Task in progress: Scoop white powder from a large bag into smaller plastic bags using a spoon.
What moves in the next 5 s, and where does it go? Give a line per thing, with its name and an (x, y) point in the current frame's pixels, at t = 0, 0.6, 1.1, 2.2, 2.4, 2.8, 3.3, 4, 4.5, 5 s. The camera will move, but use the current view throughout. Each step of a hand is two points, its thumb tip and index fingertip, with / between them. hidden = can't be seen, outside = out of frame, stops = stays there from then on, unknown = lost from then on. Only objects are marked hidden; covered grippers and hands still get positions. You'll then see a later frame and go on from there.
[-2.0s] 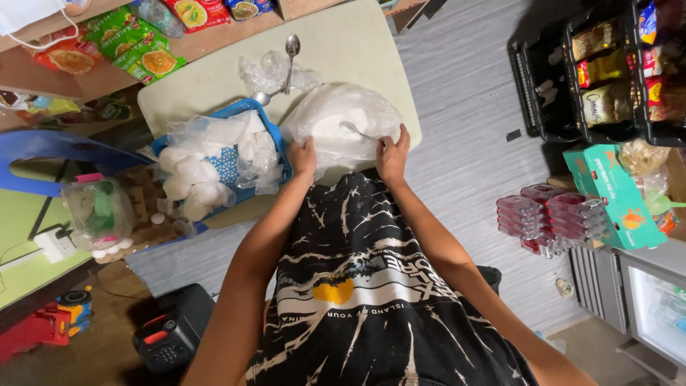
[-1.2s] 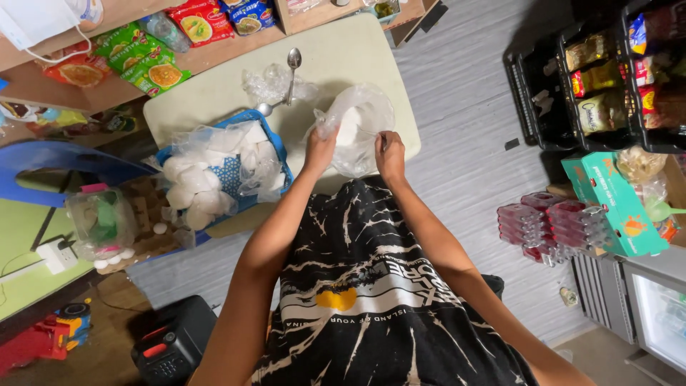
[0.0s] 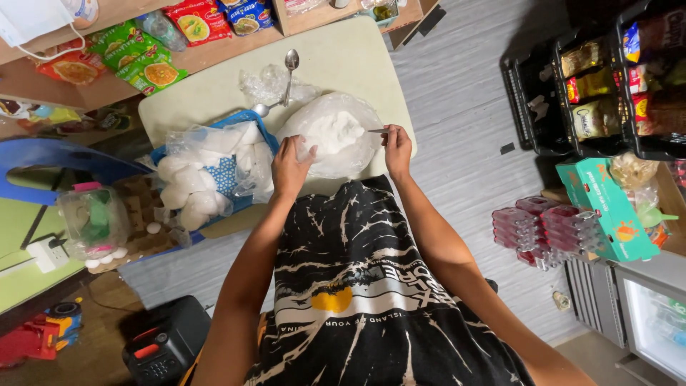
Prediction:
metal spoon: (372, 131) (368, 129) (343, 141) (360, 126) (357, 129) (354, 139) (362, 131) (314, 155) (358, 124) (353, 135)
right hand: (391, 125)/(383, 128) (403, 119)/(392, 123) (366, 128)/(358, 133) (385, 125)/(378, 124) (375, 129)/(370, 126) (364, 133)/(358, 134) (388, 122)/(379, 125) (328, 158)/(323, 155) (383, 120)/(376, 119) (363, 131)/(358, 131)

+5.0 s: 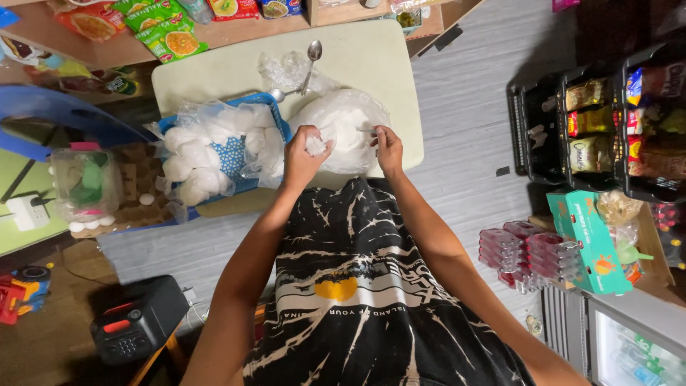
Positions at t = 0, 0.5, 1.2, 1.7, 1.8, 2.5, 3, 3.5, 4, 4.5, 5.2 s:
metal spoon: (367, 131) (377, 127) (347, 136) (342, 140) (358, 134) (380, 120) (371, 132) (384, 126) (358, 133) (341, 142) (375, 139)
small clear plastic bag: (315, 145) (318, 143) (325, 143) (323, 143) (324, 141) (322, 141) (321, 143) (324, 142) (329, 142) (325, 142) (323, 141)
right hand: (378, 128)/(372, 128) (403, 121)/(392, 124) (368, 126)/(361, 128) (365, 141)/(360, 138) (385, 132)/(378, 131) (396, 122)/(390, 118) (386, 130)/(378, 130) (416, 120)/(404, 122) (383, 123)/(375, 126) (360, 153)/(355, 147) (389, 135)/(384, 135)

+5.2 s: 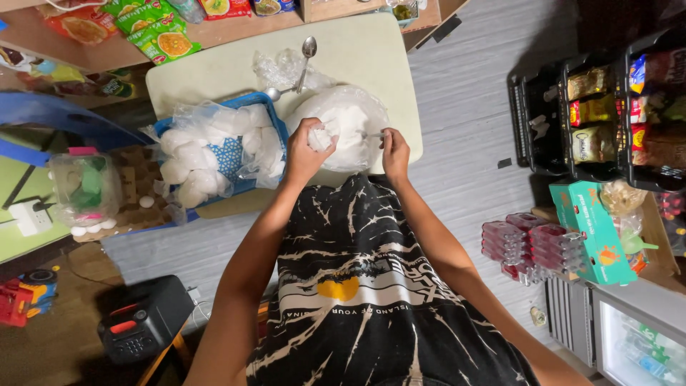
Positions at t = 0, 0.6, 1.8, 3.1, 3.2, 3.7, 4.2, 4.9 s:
metal spoon: (373, 135) (375, 134) (336, 143) (364, 130) (369, 128) (377, 123) (341, 139) (382, 124)
right hand: (387, 131)/(382, 130) (399, 129)/(389, 131) (352, 151)/(348, 145) (378, 123)/(369, 126) (385, 121)/(376, 124) (417, 107)/(404, 113) (357, 132)/(353, 133) (412, 124)/(403, 122)

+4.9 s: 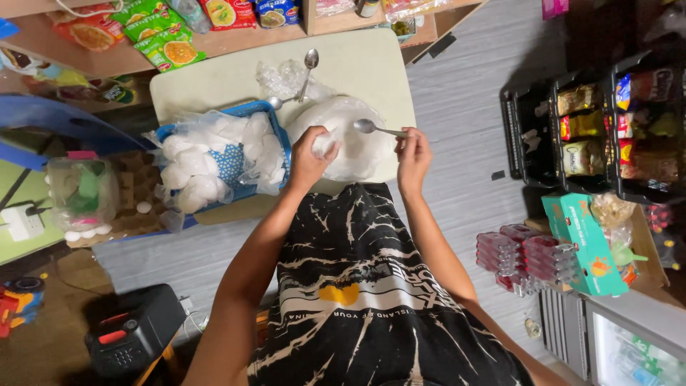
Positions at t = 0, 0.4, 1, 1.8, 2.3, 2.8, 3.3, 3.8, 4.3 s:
metal spoon: (382, 130) (363, 144) hidden hidden hidden (351, 135) stops
small clear plastic bag: (323, 146) (330, 149) (346, 145) (324, 148) (206, 157) (221, 160) (208, 167) (234, 154) (244, 145)
left hand: (337, 143)/(325, 132) (331, 139)/(331, 134) (341, 132)/(346, 118) (323, 154)/(313, 122) (215, 150)/(217, 137) (233, 151)/(232, 142) (207, 165)/(207, 154) (246, 144)/(243, 133) (293, 90)/(291, 75)
right hand: (411, 131)/(402, 129) (377, 142)/(385, 131) (358, 144)/(336, 125) (349, 131)/(334, 123) (329, 137)/(327, 153) (333, 148)/(326, 153) (330, 149)/(322, 154) (331, 148)/(324, 154) (345, 154)/(343, 146)

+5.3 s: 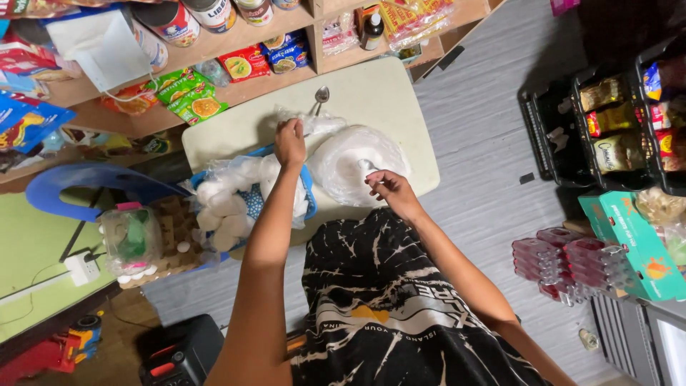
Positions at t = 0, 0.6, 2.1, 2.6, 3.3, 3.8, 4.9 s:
small clear plastic bag: (287, 119) (289, 141) (355, 180) (354, 182) (344, 194) (352, 192) (325, 184)
left hand: (300, 122)/(298, 122) (290, 141)/(291, 142) (352, 176)/(351, 181) (349, 181)/(345, 179) (364, 202)/(344, 172) (350, 203)/(350, 183) (335, 181)/(334, 173)
right hand: (372, 184)/(368, 180) (365, 181)/(361, 177) (359, 181)/(359, 177) (362, 181)/(362, 180) (354, 205)/(352, 195) (361, 199)/(369, 190) (379, 168)/(383, 167)

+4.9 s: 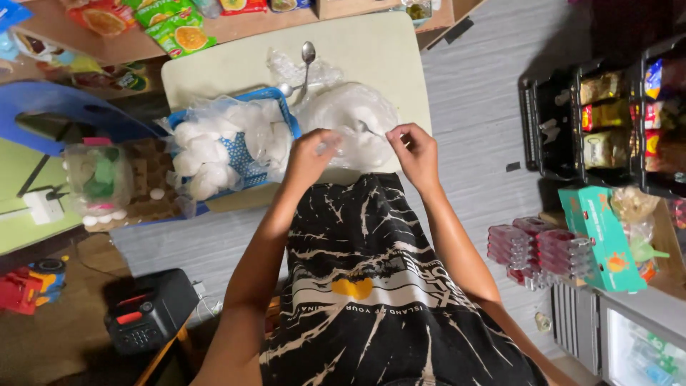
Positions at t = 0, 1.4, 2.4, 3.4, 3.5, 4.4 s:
metal spoon: (370, 131) (393, 112) (400, 115) (376, 126) (392, 115) (387, 133)
small clear plastic bag: (327, 147) (329, 143) (337, 134) stops
right hand: (386, 136)/(390, 136) (405, 111)/(401, 107) (430, 106)/(423, 106) (403, 128)/(398, 121) (422, 116)/(416, 110) (406, 128)/(398, 128)

